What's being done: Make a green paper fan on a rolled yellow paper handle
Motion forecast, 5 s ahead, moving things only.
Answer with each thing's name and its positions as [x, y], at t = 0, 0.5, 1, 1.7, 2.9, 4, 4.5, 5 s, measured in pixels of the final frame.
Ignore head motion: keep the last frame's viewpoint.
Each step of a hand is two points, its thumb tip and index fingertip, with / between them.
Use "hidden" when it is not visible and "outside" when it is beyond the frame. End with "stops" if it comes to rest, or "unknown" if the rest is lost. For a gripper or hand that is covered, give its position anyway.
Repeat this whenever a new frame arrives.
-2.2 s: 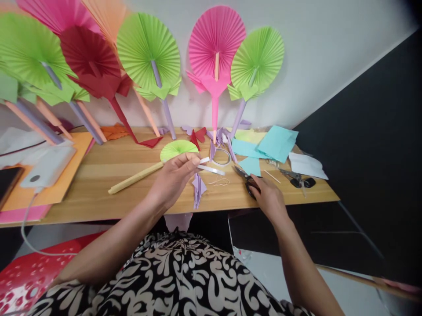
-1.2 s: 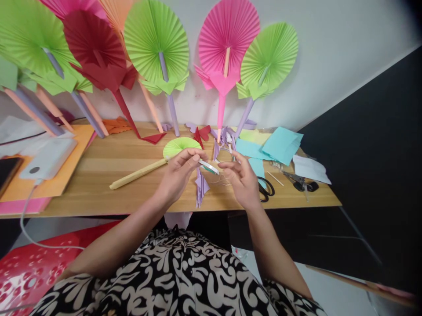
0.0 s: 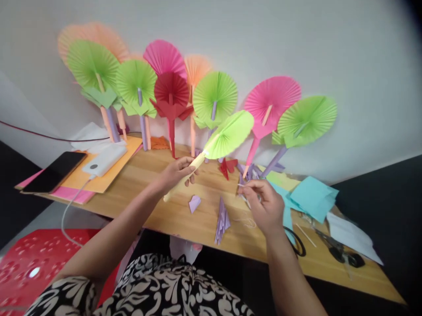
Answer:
green paper fan with yellow handle: [211, 149] [214, 147] [209, 141] [208, 141] [204, 142] [202, 143] [195, 138] [191, 136]
small strip of white tape: [241, 185] [221, 161] [233, 150] [225, 153] [206, 151] [204, 150] [197, 145] [193, 142]
left hand: [197, 167]/[197, 167] [207, 158]/[211, 164] [202, 158]/[209, 158] [203, 158]/[206, 153] [203, 157]/[204, 149] [203, 157]/[203, 153] [197, 152]/[195, 152] [192, 151]/[192, 150]
right hand: [244, 186]/[243, 189] [222, 162]/[226, 164] [236, 154]/[233, 151] [227, 159]/[224, 156] [208, 153]/[212, 158] [203, 154]/[208, 155] [199, 153]/[196, 153] [195, 148]/[193, 149]

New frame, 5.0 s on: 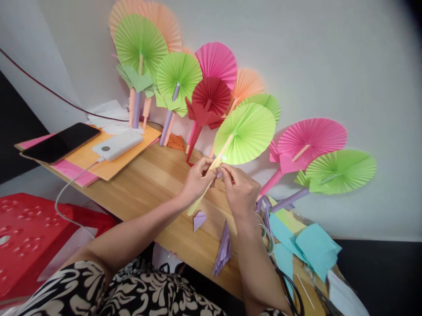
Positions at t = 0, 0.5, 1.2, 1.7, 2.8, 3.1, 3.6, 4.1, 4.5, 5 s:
green paper fan with yellow handle: [223, 152] [221, 148] [223, 150] [223, 151] [223, 152] [223, 152] [224, 152] [225, 153] [228, 155] [231, 156]
right hand: [224, 168]/[219, 166] [248, 169]/[235, 170] [225, 166]/[223, 167] [225, 172]/[222, 174] [224, 165]/[225, 169] [223, 166]/[224, 170] [220, 165]/[226, 166] [221, 164]/[228, 161] [217, 171]/[222, 170] [238, 170]/[236, 175]

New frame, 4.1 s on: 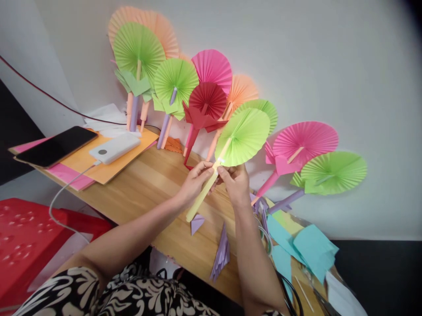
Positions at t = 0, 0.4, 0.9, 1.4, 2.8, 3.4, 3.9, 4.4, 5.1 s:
green paper fan with yellow handle: [222, 155] [225, 158] [227, 158] [238, 175] [241, 180] stops
small strip of white tape: [220, 162] [222, 164] [224, 165] [234, 180] [237, 185] stops
left hand: [217, 168]/[215, 169] [219, 170]/[217, 172] [217, 175]/[219, 172] [227, 188]/[225, 184] [228, 191]/[225, 190] stops
right hand: [218, 166]/[224, 163] [214, 173]/[218, 172] [234, 172]/[233, 177] [233, 195]/[231, 193] [240, 195]/[234, 196] [231, 199]/[233, 196] stops

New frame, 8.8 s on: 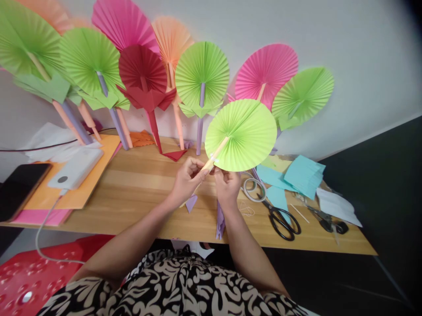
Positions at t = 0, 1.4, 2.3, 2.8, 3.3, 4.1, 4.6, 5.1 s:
green paper fan with yellow handle: [217, 153] [211, 149] [212, 156] [213, 158] [213, 159] [214, 153] [212, 153] [210, 146]
small strip of white tape: [214, 160] [209, 154] [209, 162] [208, 164] [209, 165] [210, 160] [210, 157] [209, 150]
left hand: [212, 169]/[202, 169] [205, 165]/[199, 165] [205, 164]/[202, 164] [211, 170]/[202, 167] [208, 173]/[203, 167] [207, 170]/[209, 175] [207, 168]/[205, 169] [208, 169]/[210, 161]
right hand: [215, 167]/[213, 168] [209, 168]/[207, 169] [207, 166]/[206, 168] [210, 165]/[208, 172] [210, 165]/[208, 172] [207, 165]/[201, 162] [214, 163]/[208, 159] [215, 167]/[210, 162]

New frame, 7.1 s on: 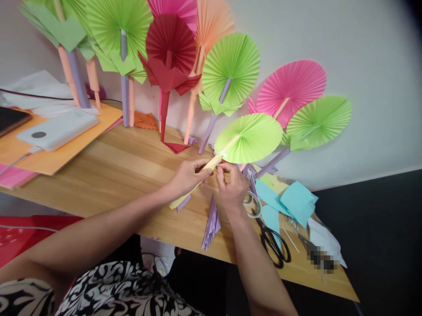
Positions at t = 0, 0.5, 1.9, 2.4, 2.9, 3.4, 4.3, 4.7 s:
green paper fan with yellow handle: [225, 151] [218, 146] [187, 167] [185, 181] [187, 163] [192, 156] [190, 163] [195, 160]
small strip of white tape: [224, 154] [215, 150] hidden hidden hidden hidden hidden hidden
left hand: [212, 171]/[219, 167] [209, 162]/[212, 165] [172, 174]/[173, 155] [169, 183]/[173, 166] [162, 180]/[173, 164] [169, 183]/[174, 180] [164, 181]/[167, 186] [168, 179]/[175, 183]
right hand: [221, 167]/[217, 167] [227, 167]/[225, 166] [176, 278]/[166, 274] [183, 277]/[175, 274] [174, 263]/[166, 263] [171, 264]/[163, 266] [164, 266]/[157, 269] [171, 285]/[168, 283]

